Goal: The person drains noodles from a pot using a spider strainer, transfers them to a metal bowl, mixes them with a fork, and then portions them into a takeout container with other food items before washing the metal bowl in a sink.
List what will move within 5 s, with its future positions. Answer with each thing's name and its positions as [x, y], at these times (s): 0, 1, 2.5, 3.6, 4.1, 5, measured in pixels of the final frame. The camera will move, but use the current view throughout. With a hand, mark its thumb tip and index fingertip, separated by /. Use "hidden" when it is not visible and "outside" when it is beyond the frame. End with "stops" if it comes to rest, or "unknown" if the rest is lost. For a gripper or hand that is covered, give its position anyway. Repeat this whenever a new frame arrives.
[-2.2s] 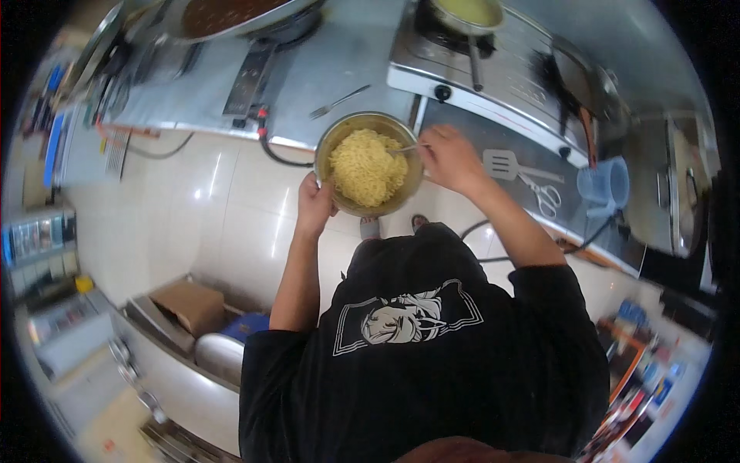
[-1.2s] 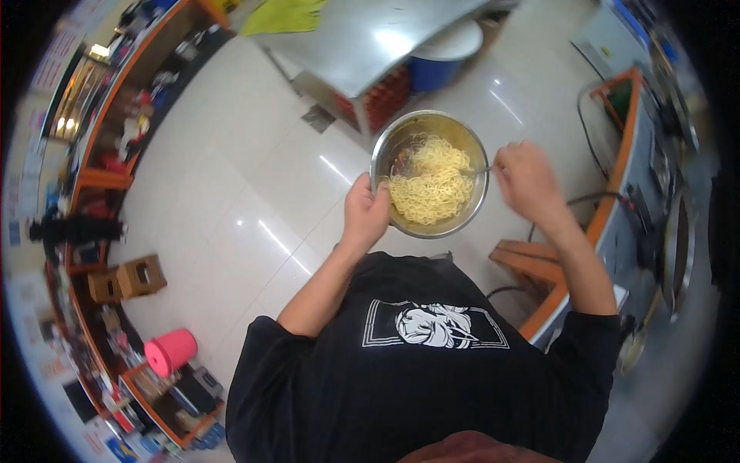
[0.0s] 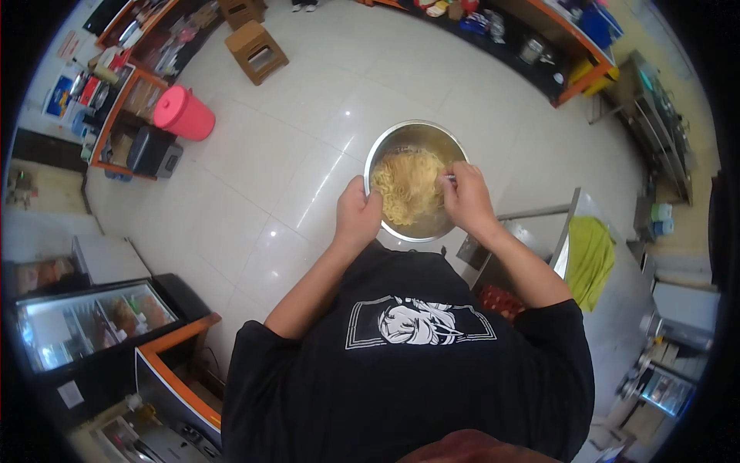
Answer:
metal bowl of noodles: [417, 181] [370, 32] outside outside outside outside
metal fork: [443, 177] [399, 5] outside outside stops
left hand: [377, 186]/[379, 188] [340, 39]/[343, 41] outside outside outside outside
right hand: [444, 178]/[448, 175] [413, 0]/outside outside outside stops

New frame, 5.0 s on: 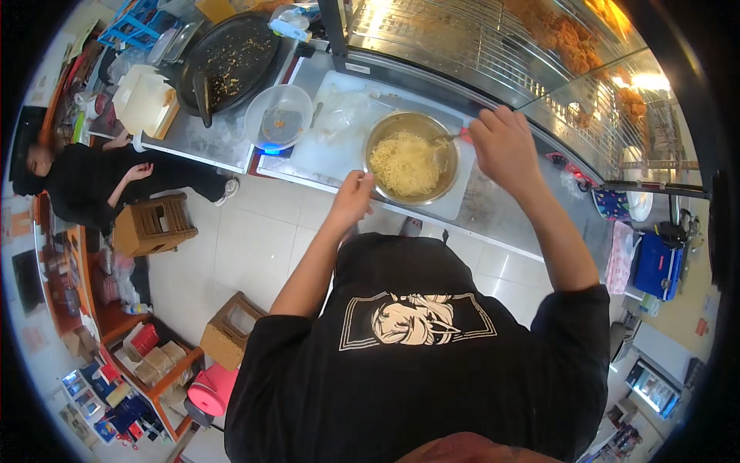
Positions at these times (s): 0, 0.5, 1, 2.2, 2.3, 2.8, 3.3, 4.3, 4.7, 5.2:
metal bowl of noodles: [412, 159] [414, 160] [416, 162] [410, 157] [409, 158] [407, 156] [409, 154] [397, 151] [393, 148] [399, 151]
metal fork: [451, 138] [450, 141] [448, 168] [450, 158] [430, 165] [444, 155] [430, 118] [431, 151] [441, 143] [413, 156]
left hand: [367, 172]/[369, 182] [369, 157]/[368, 162] [375, 156]/[372, 155] [369, 172]/[364, 161] [372, 174]/[367, 161] [367, 169]/[362, 152] [366, 161]/[363, 145] [351, 153]/[348, 137] [347, 147]/[347, 134] [361, 158]/[356, 140]
right hand: [476, 139]/[473, 132] [466, 138]/[467, 137] [449, 170]/[451, 169] [457, 153]/[460, 153] [438, 164]/[441, 164] [454, 161]/[455, 155] [442, 123]/[440, 115] [441, 155]/[442, 154] [465, 147]/[462, 141] [423, 155]/[429, 156]

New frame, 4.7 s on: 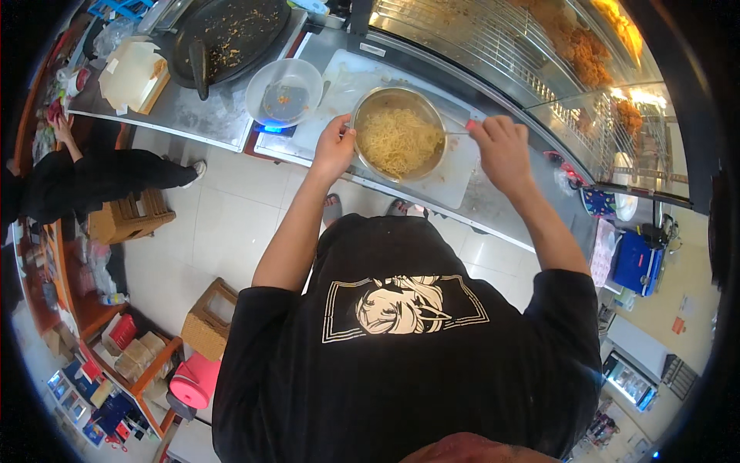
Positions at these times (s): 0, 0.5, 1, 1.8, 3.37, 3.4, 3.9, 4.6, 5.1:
metal bowl of noodles: [399, 134] [408, 138] [396, 134] [401, 148] [401, 145] [401, 144] [408, 150] [408, 145] [391, 140]
metal fork: [456, 133] [415, 143] [441, 122] [445, 146] hidden hidden [413, 133] [419, 160] [460, 125]
left hand: [352, 131]/[351, 117] [369, 143]/[364, 124] [351, 138]/[348, 126] [362, 161]/[357, 149] [362, 152]/[358, 130] [361, 151]/[357, 129] [365, 148]/[364, 127] [372, 155]/[368, 131] [347, 143]/[346, 128]
right hand: [478, 139]/[477, 133] [426, 143]/[431, 145] [467, 129]/[467, 122] [467, 144]/[466, 140] [421, 116]/[421, 109] [417, 120]/[417, 115] [430, 128]/[431, 126] [421, 159]/[421, 165] [468, 128]/[473, 125]

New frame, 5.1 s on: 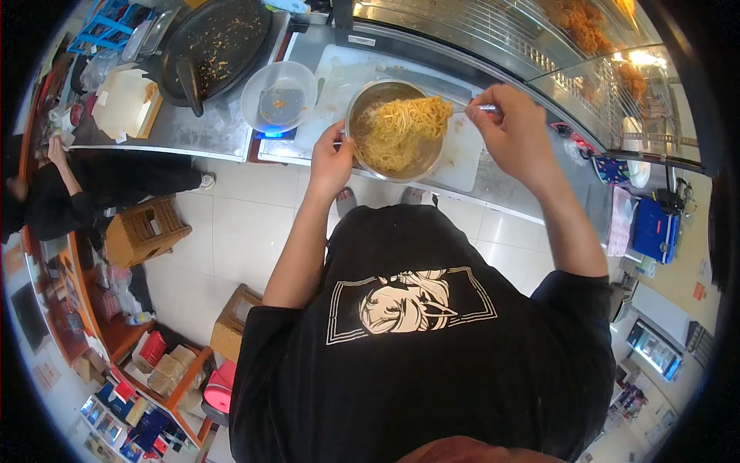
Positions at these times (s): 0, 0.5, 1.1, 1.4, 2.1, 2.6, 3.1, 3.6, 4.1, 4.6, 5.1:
metal bowl of noodles: [395, 131] [393, 132] [408, 130] [410, 128] [412, 126] [415, 128] [416, 124] [411, 127] [423, 129] stops
metal fork: [462, 110] [450, 112] [431, 108] [436, 110] [444, 113] [448, 114] [443, 115] [439, 125] [436, 132] [461, 92] [437, 111]
left hand: [351, 139]/[348, 124] [348, 144]/[345, 129] [370, 136]/[365, 121] [373, 129]/[372, 117] [378, 133]/[374, 118] [379, 131]/[379, 117] [374, 133]/[373, 121] [373, 136]/[370, 125] [390, 140]/[381, 129] [383, 137]/[374, 124] [381, 139]/[376, 126]
right hand: [472, 112]/[477, 109] [473, 110]/[470, 104] [460, 100]/[458, 94] [399, 106]/[400, 101] [459, 105]/[463, 102] [449, 113]/[452, 117] [476, 99]/[479, 94] [414, 105]/[417, 100] [443, 132]/[447, 131] [483, 86]/[489, 81] [449, 100]/[455, 95]

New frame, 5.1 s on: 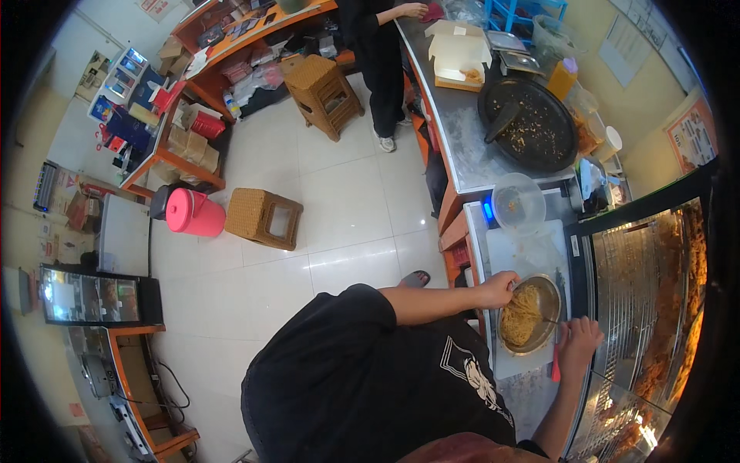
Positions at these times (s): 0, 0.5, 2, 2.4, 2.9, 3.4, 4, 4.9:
metal fork: [550, 322] [531, 326] [532, 319] [577, 334] [543, 335] [540, 329] [585, 316] [516, 329]
right hand: [562, 326]/[567, 328] [534, 332]/[534, 334] [535, 322]/[535, 323] [581, 340]/[583, 344] [549, 339]/[552, 341] [544, 336]/[544, 337] [593, 335]/[596, 328] [521, 333]/[520, 335]

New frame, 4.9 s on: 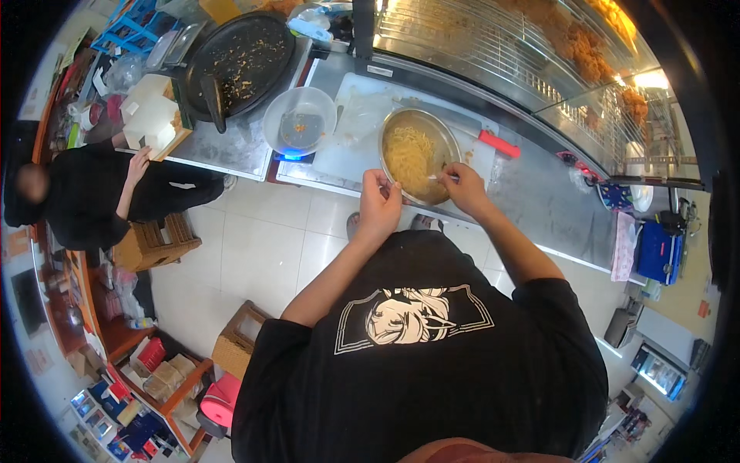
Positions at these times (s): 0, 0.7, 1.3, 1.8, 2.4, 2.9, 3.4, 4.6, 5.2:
metal bowl of noodles: [421, 156] [413, 156] [413, 157] [407, 154] [413, 155] [412, 156] [405, 155] [414, 160] [418, 160]
metal fork: [435, 176] [443, 123] [445, 151] [448, 151] [450, 150] [420, 174] [470, 140] [460, 145] [452, 161]
left hand: [398, 184]/[389, 178] [382, 180]/[372, 175] [384, 179]/[376, 173] [370, 171]/[364, 164] [384, 181]/[378, 172] [379, 180]/[374, 172] [369, 177]/[364, 169] [377, 171]/[373, 172] [376, 141]/[371, 144]
right hand: [441, 174]/[445, 174] [458, 129]/[463, 124] [458, 145]/[465, 142] [396, 155]/[394, 151] [471, 152]/[467, 150] [431, 178]/[430, 178] [477, 150]/[477, 145] [485, 162]/[482, 153] [466, 158]/[461, 155]

